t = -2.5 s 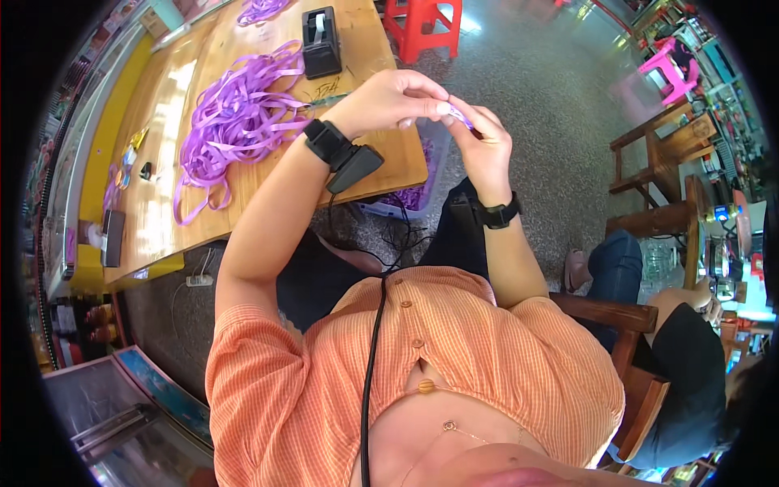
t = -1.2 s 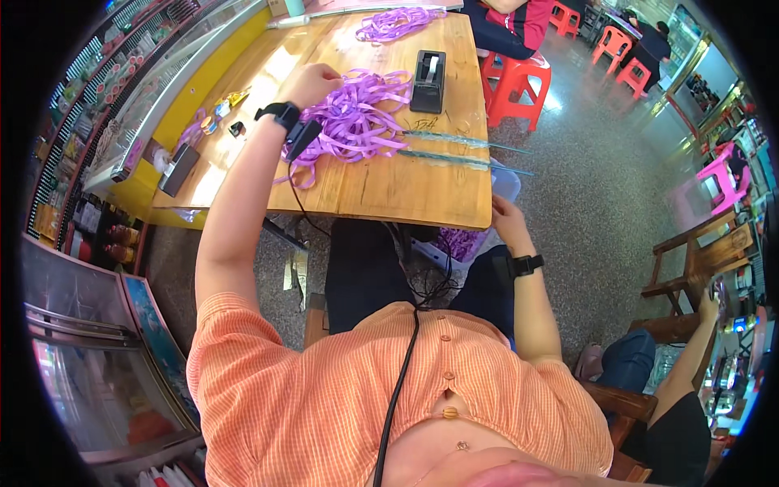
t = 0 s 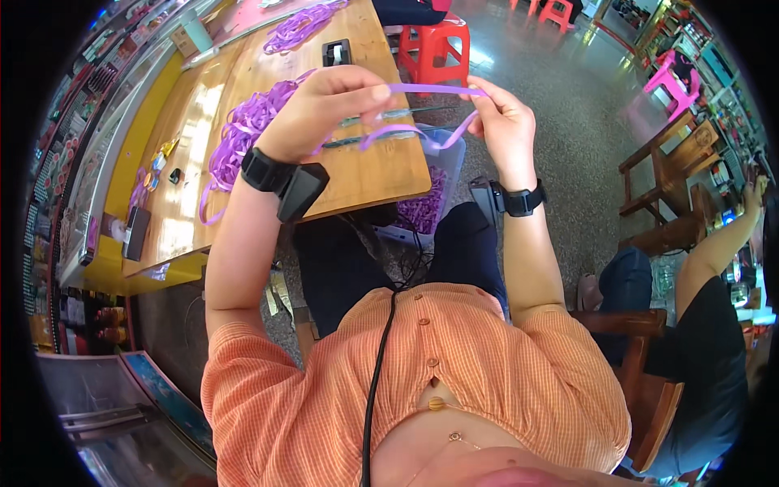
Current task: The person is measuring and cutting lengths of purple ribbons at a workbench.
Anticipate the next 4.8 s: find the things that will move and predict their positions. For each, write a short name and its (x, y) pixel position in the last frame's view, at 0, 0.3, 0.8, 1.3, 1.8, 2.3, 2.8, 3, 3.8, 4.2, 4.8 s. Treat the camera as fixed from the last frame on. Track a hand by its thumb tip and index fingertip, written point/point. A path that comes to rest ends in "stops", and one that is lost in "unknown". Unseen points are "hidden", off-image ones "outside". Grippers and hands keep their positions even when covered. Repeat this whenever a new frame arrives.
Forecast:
purple ribbon: (436, 90) (447, 119) (477, 128) (467, 124) (438, 116) (430, 132) (436, 156) (434, 164) (438, 182) stops
left hand: (385, 93)/(389, 105) (387, 68)/(413, 81) (489, 125)/(495, 130) (439, 114)/(443, 112) (424, 105)/(429, 100) (421, 116)/(431, 105) (420, 116)/(430, 105) (420, 116)/(430, 105) (440, 239)/(443, 231) (449, 243)/(449, 245) (449, 245)/(445, 249)
right hand: (476, 96)/(468, 81) (497, 139)/(495, 127) (488, 126)/(485, 105) (471, 115)/(464, 107) (438, 114)/(430, 107) (428, 137)/(421, 133) (439, 197)/(434, 202) (436, 219)/(433, 223) (445, 255)/(441, 262) (450, 260)/(445, 266) (434, 138)/(424, 143)

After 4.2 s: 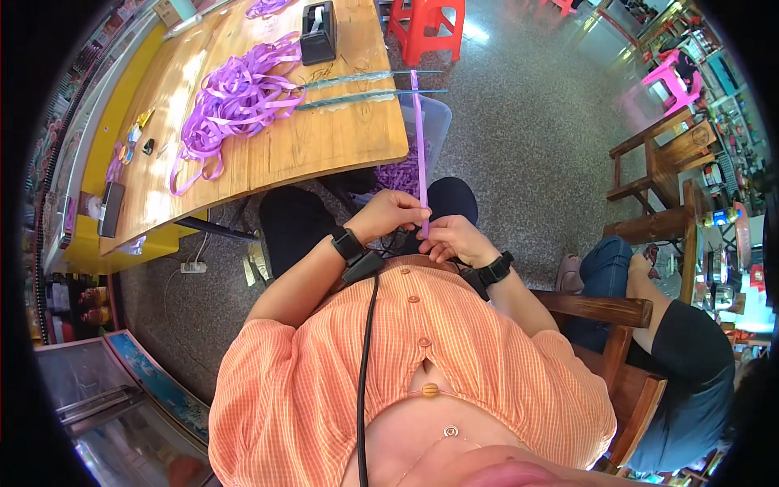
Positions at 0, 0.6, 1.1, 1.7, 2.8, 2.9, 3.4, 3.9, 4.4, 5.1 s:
purple ribbon: (421, 151) (419, 153) (421, 151) (424, 152) (424, 45) (417, 41) (411, 82) (412, 86) (413, 89) (419, 119)
left hand: (427, 213)/(427, 214) (426, 215)/(422, 219) (430, 215)/(424, 222) (434, 242)/(425, 243) (422, 18)/(431, 8) outside (410, 52)/(408, 55) (410, 68)/(405, 69) stops
right hand: (427, 231)/(423, 236) (416, 102)/(406, 107) (408, 85)/(403, 85) (412, 102)/(407, 106) (435, 33)/(421, 20) (422, 17)/(409, 7) (403, 58)/(401, 62) (416, 120)/(411, 124) (395, 113)/(400, 109) (423, 177)/(416, 175)

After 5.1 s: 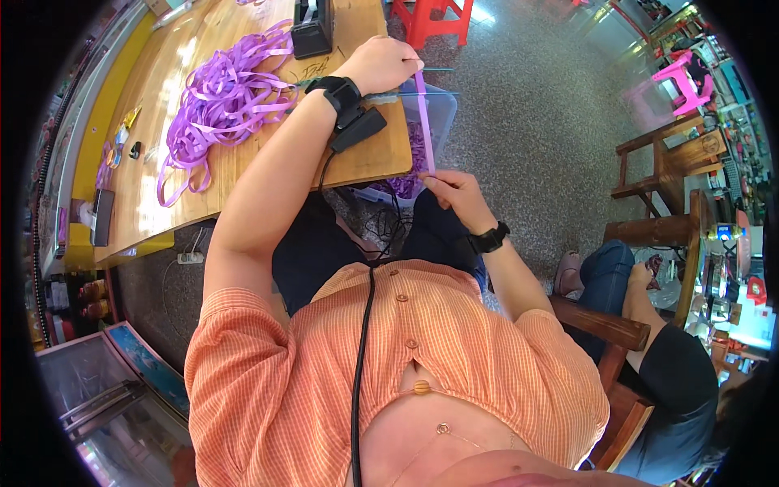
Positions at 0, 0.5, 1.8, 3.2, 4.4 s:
purple ribbon: (425, 122) (427, 124) (418, 85) (417, 82) hidden
left hand: (420, 65)/(414, 64) (420, 65)/(414, 64) (415, 65)/(415, 65) (421, 90)/(413, 106) (428, 99)/(430, 116)
right hand: (427, 184)/(420, 181) (437, 189)/(422, 180) (417, 58)/(413, 58) (422, 100)/(411, 107) (310, 4)/(316, 11)

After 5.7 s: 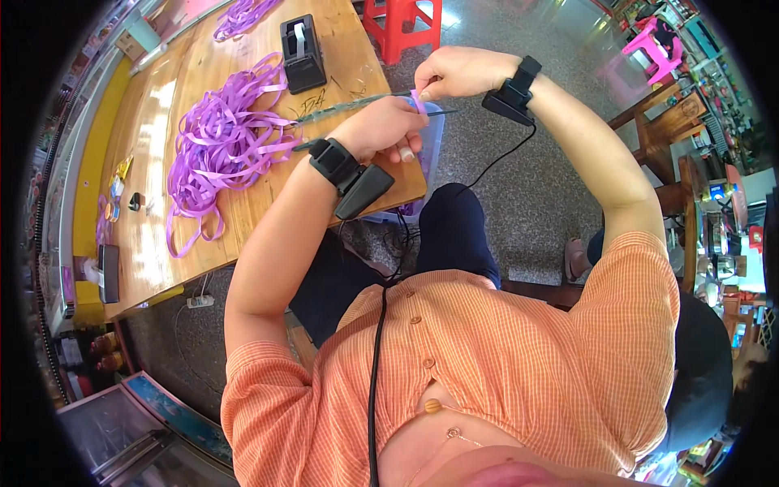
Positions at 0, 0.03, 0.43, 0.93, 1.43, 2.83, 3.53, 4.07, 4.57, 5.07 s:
purple ribbon: (417, 101) (418, 101) (418, 102) (420, 107) (415, 105) (418, 106) (457, 107) hidden hidden hidden
purple ribbon: hidden hidden hidden hidden hidden hidden hidden hidden (411, 112) (426, 143)
left hand: (428, 120)/(426, 132) (427, 120)/(426, 132) (428, 119)/(425, 131) (426, 119)/(423, 131) (422, 121)/(419, 136) (425, 120)/(419, 135) (389, 121)/(389, 115) (219, 103)/(219, 107) (385, 129)/(378, 120) (421, 98)/(426, 105)
right hand: (426, 96)/(427, 94) (426, 97)/(425, 94) (428, 96)/(431, 88) (428, 96)/(411, 104) (431, 102)/(413, 103) (419, 92)/(400, 107) (466, 93)/(452, 103) (465, 104)/(465, 94) (456, 110)/(439, 100) (484, 132)/(492, 89)

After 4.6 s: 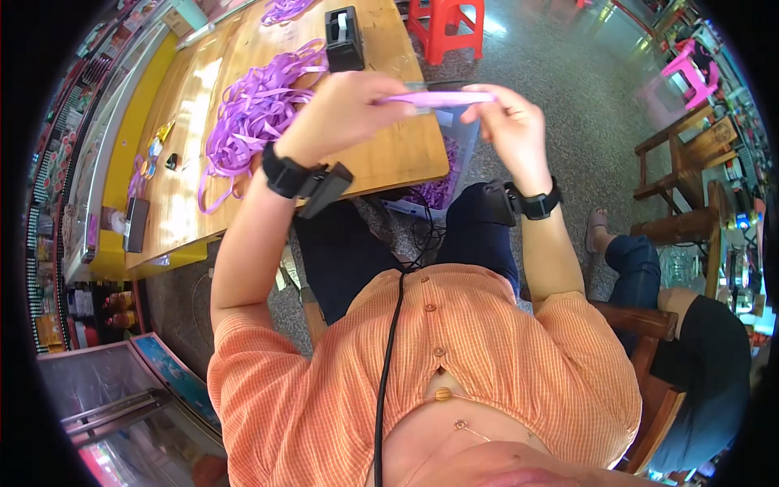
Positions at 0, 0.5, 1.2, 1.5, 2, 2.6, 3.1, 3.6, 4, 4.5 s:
purple ribbon: (438, 97) (450, 125) (509, 89) (505, 109) (495, 103) (491, 105) (460, 94) (450, 136) (444, 157) (455, 161)
left hand: (412, 108)/(407, 101) (447, 84)/(453, 92) (490, 85)/(491, 95) (495, 108)/(494, 109) (492, 102)/(490, 106) (493, 155)/(499, 145) (458, 79)/(463, 74) (442, 86)/(451, 79) (445, 96)/(451, 86) (457, 216)/(456, 203)
right hand: (481, 99)/(466, 90) (509, 125)/(518, 84) (526, 100)/(517, 85) (510, 105)/(500, 90) (504, 102)/(486, 89) (496, 91)/(490, 83) (461, 87)/(453, 80) (440, 167)/(437, 176) (441, 221)/(437, 229) (452, 240)/(446, 251)

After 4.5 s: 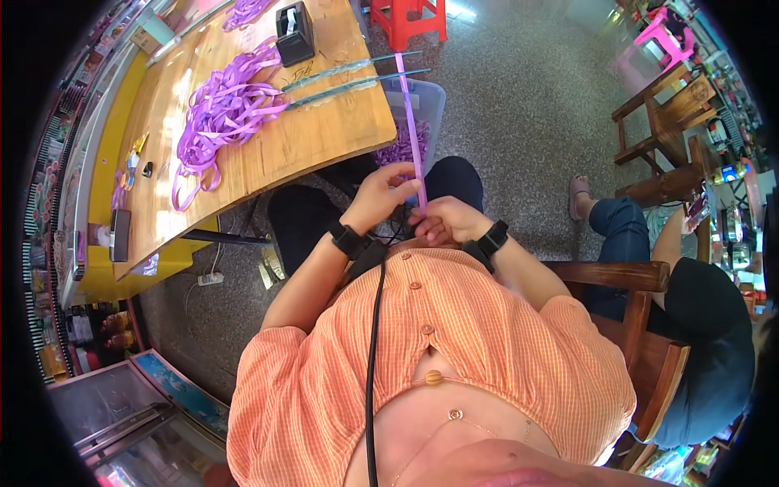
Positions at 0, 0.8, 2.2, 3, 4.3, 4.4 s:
purple ribbon: (411, 131) (411, 136) (422, 132) (385, 26) (394, 90) (403, 99)
left hand: (417, 183)/(416, 171) (423, 200)/(422, 202) (448, 222)/(441, 221) outside (389, 56)/(383, 64) (390, 55)/(384, 63)
right hand: (418, 210)/(414, 222) (416, 144)/(412, 157) (418, 116)/(413, 128) (383, 2)/outside (397, 124)/(397, 126) (409, 141)/(409, 143)

